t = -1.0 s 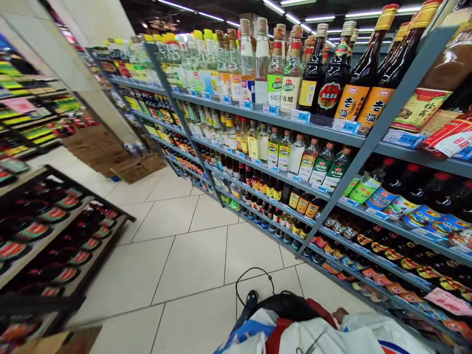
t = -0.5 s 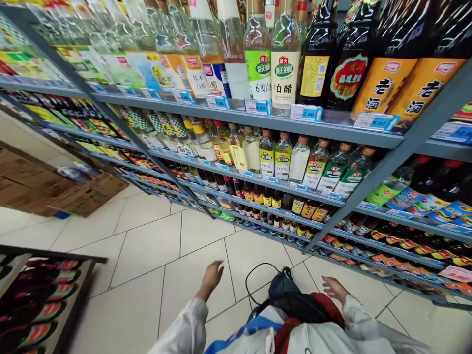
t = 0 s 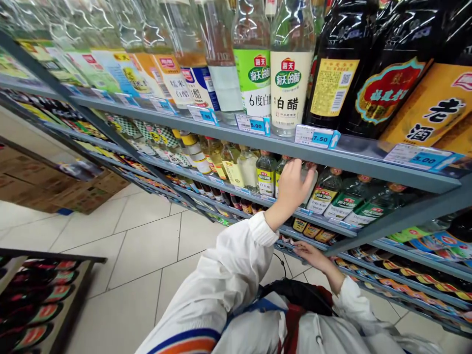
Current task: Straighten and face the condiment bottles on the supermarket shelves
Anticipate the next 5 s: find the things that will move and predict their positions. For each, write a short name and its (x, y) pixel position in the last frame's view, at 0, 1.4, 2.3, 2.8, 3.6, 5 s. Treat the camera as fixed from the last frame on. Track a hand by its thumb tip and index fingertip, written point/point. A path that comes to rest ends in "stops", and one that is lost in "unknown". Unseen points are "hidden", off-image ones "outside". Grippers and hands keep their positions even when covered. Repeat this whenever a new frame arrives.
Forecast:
clear vinegar bottle with gold and white label: (309, 183) (292, 200) (304, 191) (309, 185) (304, 181) (298, 184)
left hand: (315, 168)/(308, 163) (275, 171)/(277, 160) (317, 204)/(311, 181) (320, 189)/(308, 162) (316, 168)/(308, 165) (238, 151)/(235, 151)

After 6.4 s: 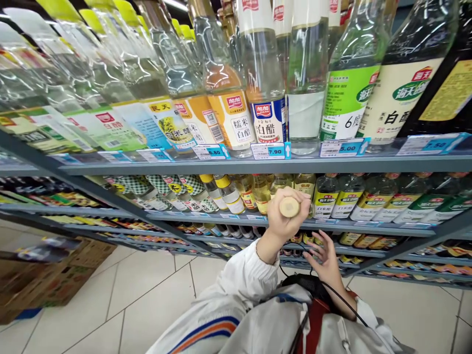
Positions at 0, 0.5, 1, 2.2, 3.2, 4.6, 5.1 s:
pale yellow vinegar bottle with cream label and tan cap: (289, 207) (306, 197) (308, 194) (303, 193) stops
small dark bottle with yellow label: hidden hidden hidden hidden (341, 243) (334, 242) (351, 260)
left hand: (307, 200)/(299, 201) (319, 190)/(311, 192) (315, 184)/(300, 172) (335, 256)/(336, 244) (352, 244)/(341, 230) (337, 233)/(339, 237) (333, 246)/(330, 255)
right hand: (306, 251)/(319, 232) (325, 261)/(337, 244) (321, 260)/(328, 245) (366, 239)/(370, 236) (358, 231)/(351, 224) unknown

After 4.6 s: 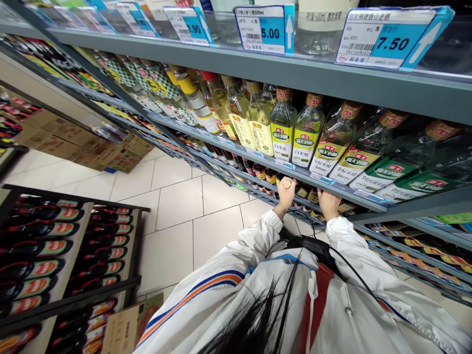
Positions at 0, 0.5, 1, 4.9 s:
small dark bottle with yellow label: (287, 187) (288, 202) (292, 206) hidden
left hand: (295, 181)/(294, 185) (277, 186)/(273, 192) (286, 190)/(284, 189) (195, 186)/(201, 186)

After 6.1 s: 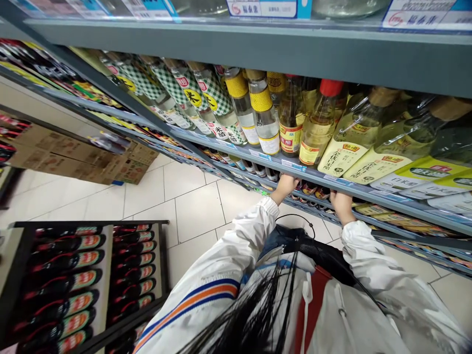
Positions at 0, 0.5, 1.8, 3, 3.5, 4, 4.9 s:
left hand: (300, 178)/(303, 173) (277, 171)/(280, 170) (289, 173)/(287, 166) (272, 167)/(271, 157) (249, 163)/(254, 162) unknown

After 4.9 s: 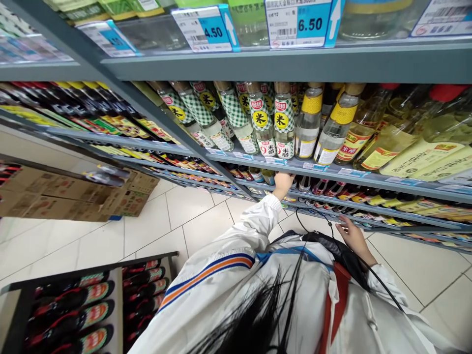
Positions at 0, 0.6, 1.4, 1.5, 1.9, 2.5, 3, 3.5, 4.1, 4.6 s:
golden vinegar bottle with red cap: (398, 136) (398, 136) (398, 136) (398, 136) (398, 136) (414, 135) (412, 147) (425, 146) (419, 146) (412, 146)
amber vinegar bottle with red and yellow label: (360, 131) (360, 131) (360, 131) (360, 131) (360, 131) (357, 137) (360, 128) (387, 151) (392, 147) (382, 147)
left hand: (295, 172)/(290, 172) (282, 174)/(280, 174) (282, 173)/(277, 172) (282, 173)/(277, 171) (310, 189)/(308, 179) (421, 130)/(404, 113) (418, 133)/(417, 107) (415, 140)/(415, 103) (429, 131)/(417, 106) (390, 101)/(374, 112)
right hand: (337, 224)/(338, 216) (331, 217)/(331, 209) (324, 218)/(324, 211) (325, 217)/(324, 211) (418, 174)/(437, 153) (432, 95)/(436, 106) (439, 96)/(437, 104) outside outside (425, 101)/(440, 96)

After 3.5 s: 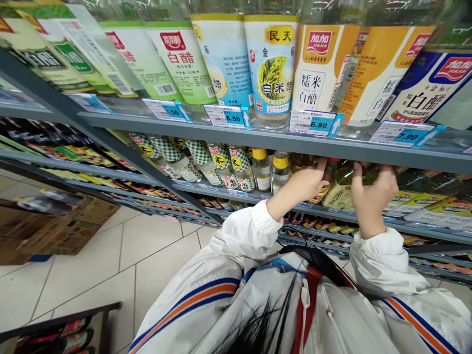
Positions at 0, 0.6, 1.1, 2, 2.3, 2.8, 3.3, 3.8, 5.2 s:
clear bottle with yellow neck band: (280, 172) (280, 172) (280, 172) (280, 172) (278, 164) (279, 166) (280, 173) (277, 174) (271, 174)
left hand: (327, 183)/(324, 158) (331, 178)/(324, 160) (308, 155)/(303, 160) (315, 154)/(308, 153) (311, 158)/(306, 155) (312, 159)/(300, 155) (279, 152)/(274, 150) (290, 155)/(276, 150) (259, 150)/(256, 147)
right hand: (357, 167)/(369, 163) (353, 163)/(363, 166) (324, 158)/(336, 155) (324, 158)/(334, 158) (323, 158)/(334, 158) (323, 158)/(333, 159) (323, 159)/(335, 156) (323, 160)/(336, 154) (267, 150)/(282, 153)

